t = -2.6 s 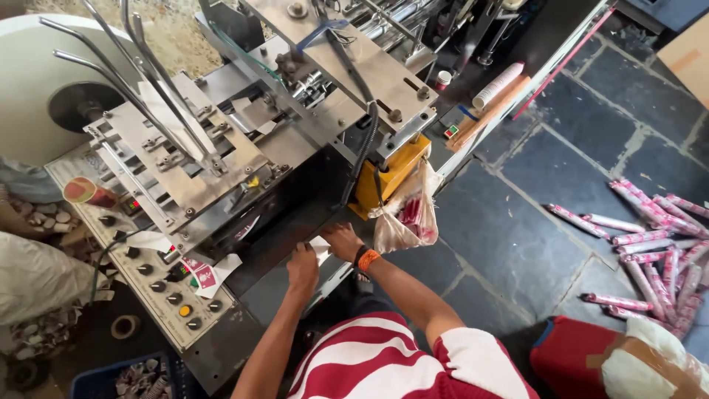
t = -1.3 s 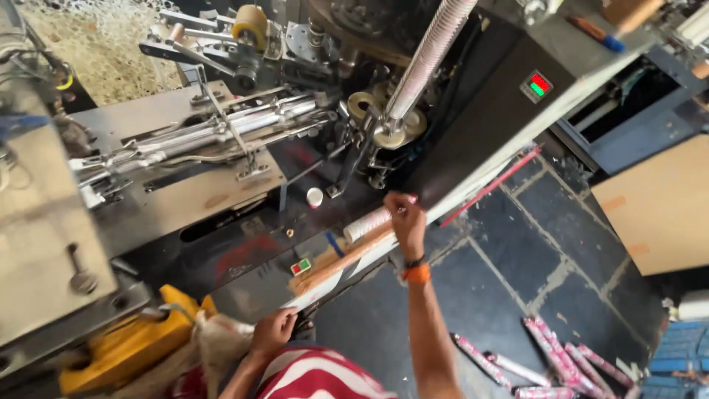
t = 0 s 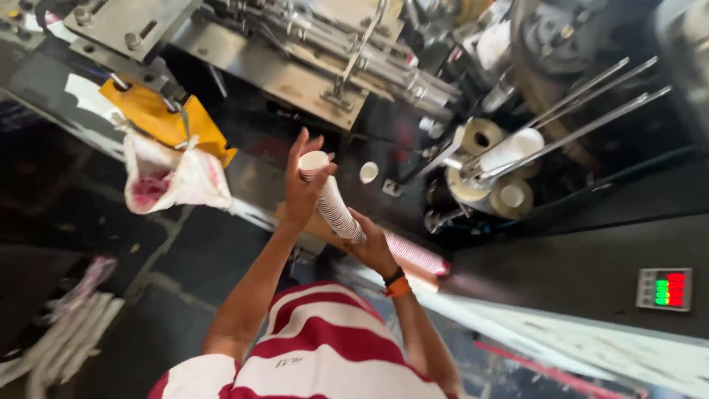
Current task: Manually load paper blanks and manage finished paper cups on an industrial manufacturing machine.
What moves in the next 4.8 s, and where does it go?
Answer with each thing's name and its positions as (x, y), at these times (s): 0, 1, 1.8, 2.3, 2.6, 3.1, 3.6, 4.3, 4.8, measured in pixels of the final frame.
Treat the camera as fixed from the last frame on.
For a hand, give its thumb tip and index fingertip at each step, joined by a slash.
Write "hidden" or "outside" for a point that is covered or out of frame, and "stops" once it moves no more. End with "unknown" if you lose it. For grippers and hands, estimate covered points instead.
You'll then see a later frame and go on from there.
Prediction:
tall stack of paper cups: (414, 254) (421, 239) (421, 241) (411, 239) (394, 221) (300, 111) (298, 128) (303, 138) (303, 138)
short stack of paper cups: hidden hidden hidden hidden hidden hidden (338, 130) (326, 153) (326, 153)
stack of red and white paper cups: (332, 202) (330, 193) (324, 189) (309, 178) (305, 171) (305, 171) (305, 171) (314, 190) (419, 243)
left hand: (333, 169)/(305, 132) (352, 218)/(361, 195) (357, 224)/(364, 206) (357, 229)/(356, 215) (360, 210)/(355, 183) (309, 132)/(297, 113) (312, 138)/(292, 105) (287, 175)/(286, 175) (404, 249)/(405, 236)
right hand: (344, 233)/(354, 205) (417, 243)/(415, 223) (357, 224)/(364, 205) (410, 250)/(414, 233) (438, 253)/(440, 235) (291, 108)/(305, 82) (317, 135)/(334, 116) (335, 219)/(341, 198) (439, 255)/(445, 239)

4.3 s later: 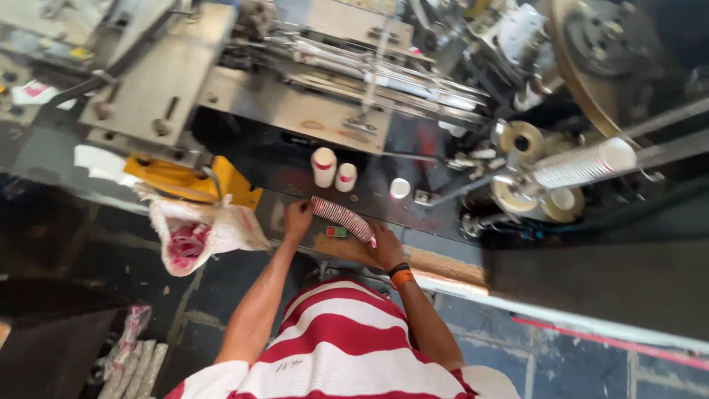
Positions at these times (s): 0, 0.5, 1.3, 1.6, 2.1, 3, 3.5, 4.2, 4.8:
stack of red and white paper cups: (345, 218) (457, 264) (487, 286) (487, 286) (476, 260) (468, 259) (445, 260) (268, 165) (310, 197)
stack of red and white paper cups: (584, 164) (584, 164) (460, 201) (423, 212) (413, 243) (405, 238) (400, 240) (282, 185) (279, 197)
left hand: (314, 202)/(311, 202) (441, 269)/(439, 254) (383, 254)/(383, 247) (392, 237)/(381, 207) (392, 240)/(388, 240) (375, 228)/(372, 227) (385, 249)/(388, 223) (286, 192)/(278, 176) (279, 219)/(255, 200)
right hand: (367, 244)/(371, 222) (478, 274)/(483, 256) unknown

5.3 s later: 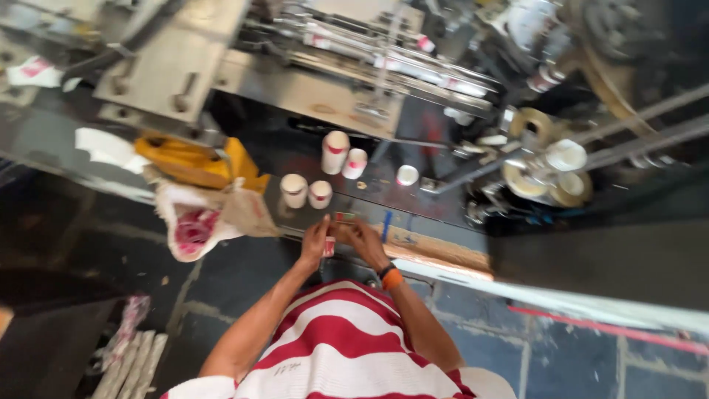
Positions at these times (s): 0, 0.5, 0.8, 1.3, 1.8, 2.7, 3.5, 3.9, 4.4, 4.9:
few nested paper cups: (407, 175) (407, 175) (407, 175) (411, 178) (374, 262) (364, 240) (199, 250) (117, 236) (42, 182) outside
single paper cup: (329, 245) (493, 263) (492, 261) (489, 252) (489, 252) (489, 252) (489, 252) (489, 252) hidden hidden
left hand: (329, 218)/(338, 227) (404, 248)/(406, 248) (362, 271)/(368, 277) (328, 294)/(331, 297) (372, 269)/(371, 245) (376, 238)/(364, 234) (212, 250)/(204, 252) (128, 231)/(133, 236) (54, 182)/(59, 176) outside
right hand: (347, 229)/(352, 214) (481, 262)/(483, 253) (471, 258)/(475, 247) (403, 188)/(411, 177) (367, 266)/(366, 250) (377, 250)/(372, 231) (210, 254)/(211, 245) (125, 246)/(122, 226) (51, 171)/(50, 159) (113, 158)/(120, 147)

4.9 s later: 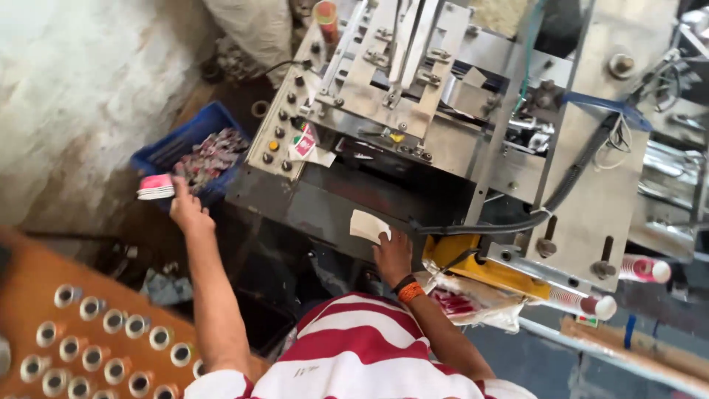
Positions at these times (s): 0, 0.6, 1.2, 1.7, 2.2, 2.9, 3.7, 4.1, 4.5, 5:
bunch of white paper blanks: hidden (366, 227) (345, 95) (342, 117) (345, 181) (337, 181) (337, 181) (337, 181) hidden hidden
bunch of white paper blanks: hidden hidden hidden hidden hidden (364, 216) (337, 87) (331, 153) (344, 174) (332, 174)
left hand: (194, 185)/(199, 189) (368, 233)/(379, 222) (345, 109)/(352, 95) (349, 137)/(351, 124) (348, 188)/(348, 179) (366, 228)/(375, 219) (347, 109)/(354, 93) (346, 178)/(354, 167) (349, 184)/(353, 176) (363, 225)/(375, 215)
right hand: (376, 249)/(382, 237) (381, 248)/(392, 229) (372, 124)/(375, 98) (377, 141)/(376, 131) (366, 189)/(378, 183) (379, 242)/(387, 224) (378, 124)/(377, 105) (361, 179)/(366, 162) (366, 193)/(376, 180) (377, 238)/(387, 219)

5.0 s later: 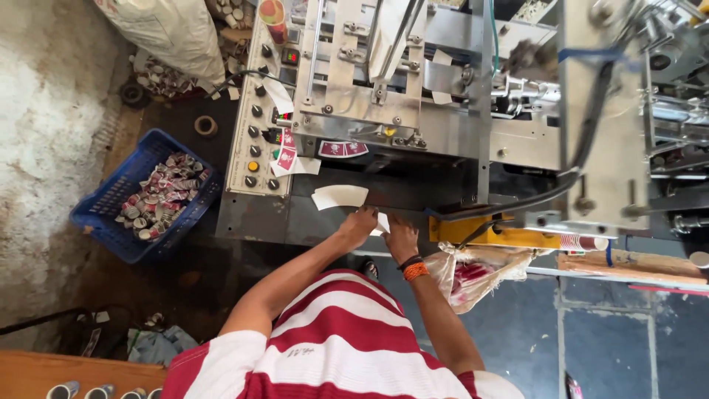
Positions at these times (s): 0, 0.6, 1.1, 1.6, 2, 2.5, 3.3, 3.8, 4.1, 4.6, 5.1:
bunch of white paper blanks: (381, 223) (336, 102) (336, 149) (346, 195) (331, 194) (331, 194) (331, 194) hidden hidden hidden hidden
bunch of white paper blanks: hidden hidden hidden hidden (376, 222) (343, 113) (335, 170) (329, 191) stops
bunch of white paper blanks: hidden hidden hidden hidden hidden hidden hidden hidden (371, 223) (343, 116) (339, 103)
left hand: (366, 224)/(374, 211) (327, 101)/(328, 89) (339, 156)/(337, 142) (335, 197)/(336, 184) (361, 220)/(365, 209) (328, 124)/(330, 106) (329, 172)/(327, 158) (350, 211)/(355, 201) (358, 222)/(363, 211) (328, 128)/(330, 106) (324, 112)/(325, 102)
right hand: (384, 232)/(389, 211) (357, 117)/(355, 92) (360, 161)/(359, 140) (356, 197)/(368, 187) (380, 235)/(385, 212) (360, 137)/(360, 102) (348, 173)/(350, 157) (368, 219)/(374, 192) (373, 234)/(378, 211) (358, 136)/(359, 108) (362, 116)/(359, 108)

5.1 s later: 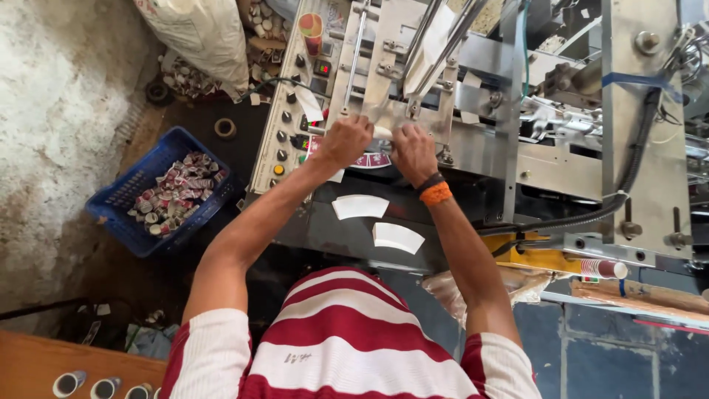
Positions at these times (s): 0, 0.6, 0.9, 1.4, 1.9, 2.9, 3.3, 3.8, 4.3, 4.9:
bunch of white paper blanks: (381, 133) (356, 212) (353, 213) (353, 213) (353, 213) hidden hidden hidden hidden hidden
bunch of white paper blanks: hidden hidden (392, 247) (393, 235) (373, 119) (356, 213) (356, 213) (356, 213) (356, 213) hidden
bunch of white paper blanks: hidden hidden hidden hidden hidden hidden (390, 246) (387, 175) (375, 126) (351, 208)
left hand: (361, 138)/(362, 129) (344, 212)/(345, 197) (379, 252)/(385, 237) (375, 233)/(381, 220) (353, 122)/(360, 105) (365, 233)/(372, 224) (380, 250)/(380, 235) (366, 179)/(372, 162) (354, 129)/(356, 121) (341, 206)/(341, 195)
right hand: (396, 145)/(395, 137) (364, 211)/(372, 201) (392, 260)/(396, 234) (396, 243)/(402, 219) (387, 134)/(390, 111) (380, 237)/(386, 221) (385, 257)/(394, 234) (395, 192)/(399, 163) (389, 139)/(388, 129) (359, 204)/(365, 197)

